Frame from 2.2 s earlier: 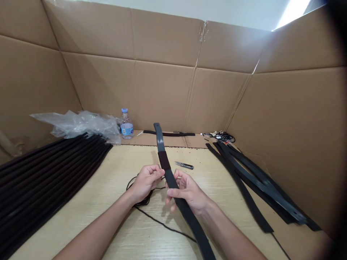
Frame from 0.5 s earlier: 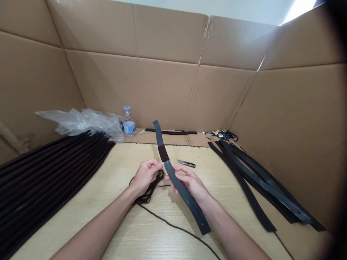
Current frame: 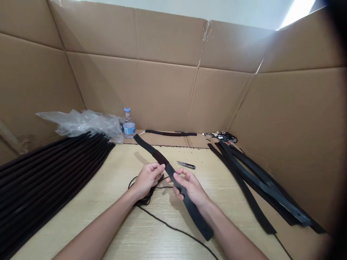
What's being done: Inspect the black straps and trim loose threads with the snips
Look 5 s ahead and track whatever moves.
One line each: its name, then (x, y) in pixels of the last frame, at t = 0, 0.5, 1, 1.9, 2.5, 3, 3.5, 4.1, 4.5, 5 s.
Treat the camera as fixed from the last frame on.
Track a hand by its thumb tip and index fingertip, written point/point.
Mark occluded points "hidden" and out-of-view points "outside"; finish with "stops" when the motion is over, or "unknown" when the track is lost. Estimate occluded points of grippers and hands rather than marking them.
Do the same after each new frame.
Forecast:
long dark cord: (145, 198) (145, 198) (144, 198) (145, 198) (144, 198) (142, 198) (141, 197) (137, 193) (136, 193) (143, 199)
left hand: (165, 164)/(159, 173) (164, 166)/(159, 176) (165, 165)/(159, 176) (167, 165)/(160, 178) (167, 167)/(161, 178) (168, 168)/(164, 180) (170, 169)/(169, 175) (173, 172)/(174, 179) (173, 171)/(170, 181) (166, 167)/(162, 175)
right hand: (174, 175)/(176, 176) (172, 190)/(174, 178) (169, 185)/(169, 176) (175, 174)/(180, 179) (175, 175)/(176, 175) (174, 182)/(179, 178) (172, 185)/(173, 176) (176, 168)/(173, 178) (178, 166)/(175, 180) (174, 179)/(172, 176)

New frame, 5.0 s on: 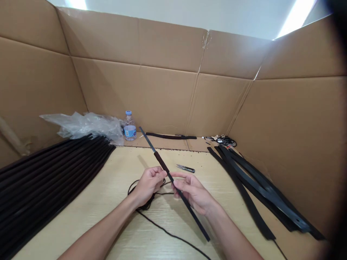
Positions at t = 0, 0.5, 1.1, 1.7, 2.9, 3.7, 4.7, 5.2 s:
long dark cord: (143, 202) (140, 198) (141, 198) (139, 195) (145, 202) hidden (141, 198) (143, 203)
right hand: (175, 182)/(173, 180) (176, 172)/(172, 181) (171, 182)/(170, 181) (178, 171)/(174, 178) (175, 175)/(176, 178) (175, 177)/(176, 177) (178, 171)/(177, 182) (172, 189)/(179, 185)

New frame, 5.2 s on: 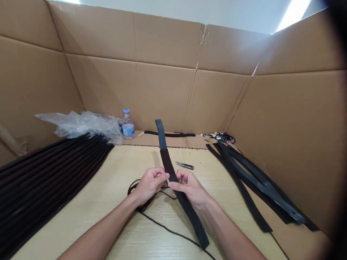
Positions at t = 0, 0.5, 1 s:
right hand: (171, 186)/(177, 182) (175, 169)/(177, 180) (173, 176)/(176, 176)

